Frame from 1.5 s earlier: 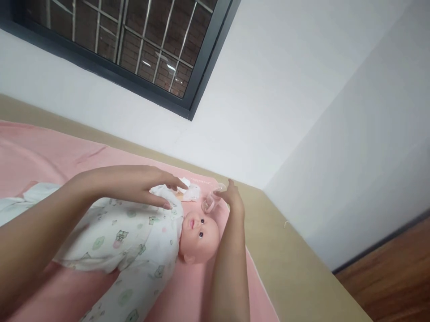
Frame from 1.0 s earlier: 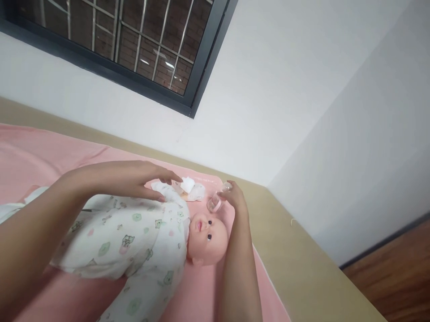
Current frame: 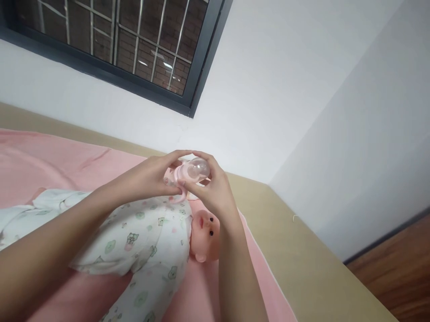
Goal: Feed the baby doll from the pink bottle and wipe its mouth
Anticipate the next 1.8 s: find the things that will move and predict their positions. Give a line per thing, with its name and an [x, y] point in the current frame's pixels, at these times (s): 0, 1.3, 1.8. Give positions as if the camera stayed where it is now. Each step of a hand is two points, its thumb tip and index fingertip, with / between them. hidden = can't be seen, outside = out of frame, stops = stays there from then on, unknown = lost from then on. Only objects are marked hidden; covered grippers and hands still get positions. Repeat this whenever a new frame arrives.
pink baby bottle: [180, 176] [128, 176] [124, 175]
clear bottle cap: [200, 168] [217, 199] [217, 200]
left hand: [184, 189]/[196, 156] [123, 175]/[128, 170] [118, 179]/[122, 162]
right hand: [180, 182]/[190, 155] [209, 201]/[219, 192] [216, 199]/[219, 195]

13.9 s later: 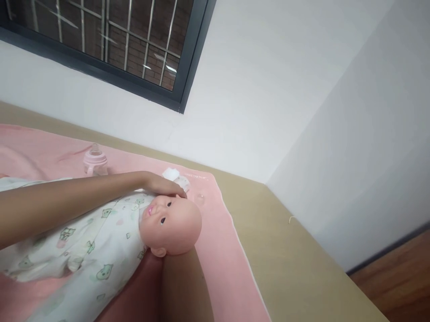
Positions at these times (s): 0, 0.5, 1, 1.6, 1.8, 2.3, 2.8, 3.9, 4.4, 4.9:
baby doll in white pajamas: [77, 234] [77, 234] [77, 237] [81, 214] stops
white wipe: [171, 174] [171, 174] [171, 174] [171, 174] [171, 174] [171, 174] [164, 190] [151, 206] [157, 222] [158, 223]
left hand: [188, 197]/[179, 211] [188, 202]/[184, 210] [191, 206]/[186, 217] [148, 169]/[151, 175] [139, 168]/[143, 176] [134, 170]/[139, 178] [143, 183]/[150, 168] [148, 197]/[147, 205] [154, 218]/[150, 226] [154, 217]/[149, 225]

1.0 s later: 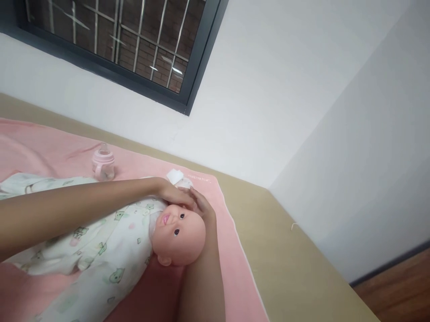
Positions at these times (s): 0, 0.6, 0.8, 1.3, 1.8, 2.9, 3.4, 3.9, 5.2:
baby doll in white pajamas: [86, 236] [91, 213] stops
white wipe: [175, 176] [175, 176] [175, 176] [175, 176] [168, 191] [156, 207] [160, 224] [162, 224] [164, 221]
left hand: [196, 209]/[190, 220] [156, 171]/[158, 177] [147, 170]/[149, 177] [142, 171]/[146, 180] [151, 185]/[158, 170] [157, 200]/[155, 207] [160, 220]/[156, 228] [160, 219]/[154, 227] [155, 211]/[166, 220]
right hand: [189, 187]/[179, 190] [185, 188]/[176, 186] [184, 188]/[176, 184] [185, 186]/[175, 183] [186, 182]/[172, 186] [184, 193]/[179, 189] stops

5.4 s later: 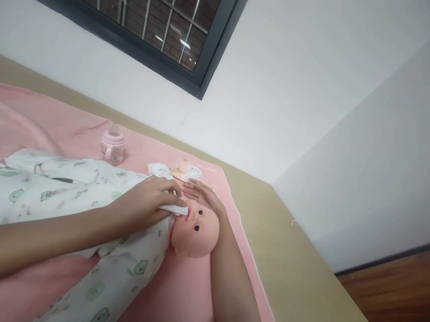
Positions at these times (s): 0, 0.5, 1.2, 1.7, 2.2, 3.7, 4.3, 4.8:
white wipe: [175, 210] [176, 209] [177, 215] [180, 214] [174, 196] [177, 209] [178, 214] [180, 208]
left hand: [172, 202]/[184, 212] [174, 201]/[186, 212] [164, 210]/[184, 218] [165, 206]/[186, 214] [174, 200]/[186, 205] [165, 200]/[183, 210] [169, 205]/[187, 216] [169, 200]/[188, 208]

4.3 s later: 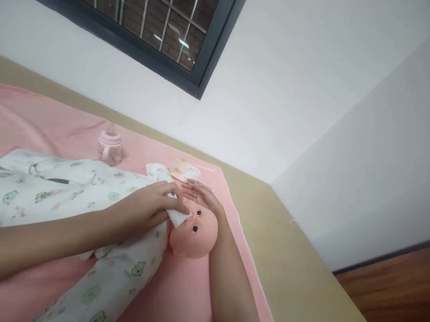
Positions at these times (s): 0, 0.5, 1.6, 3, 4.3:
white wipe: [176, 215] [178, 209] [192, 163] [187, 174] [187, 174]
left hand: [167, 206]/[185, 217] [167, 200]/[187, 209] [153, 141]/[155, 130] [113, 122]/[108, 108] [116, 139]/[115, 124]
right hand: [193, 185]/[188, 181] [194, 184]/[188, 181] [195, 174]/[194, 165] [197, 179]/[192, 171] [214, 183]/[218, 178]

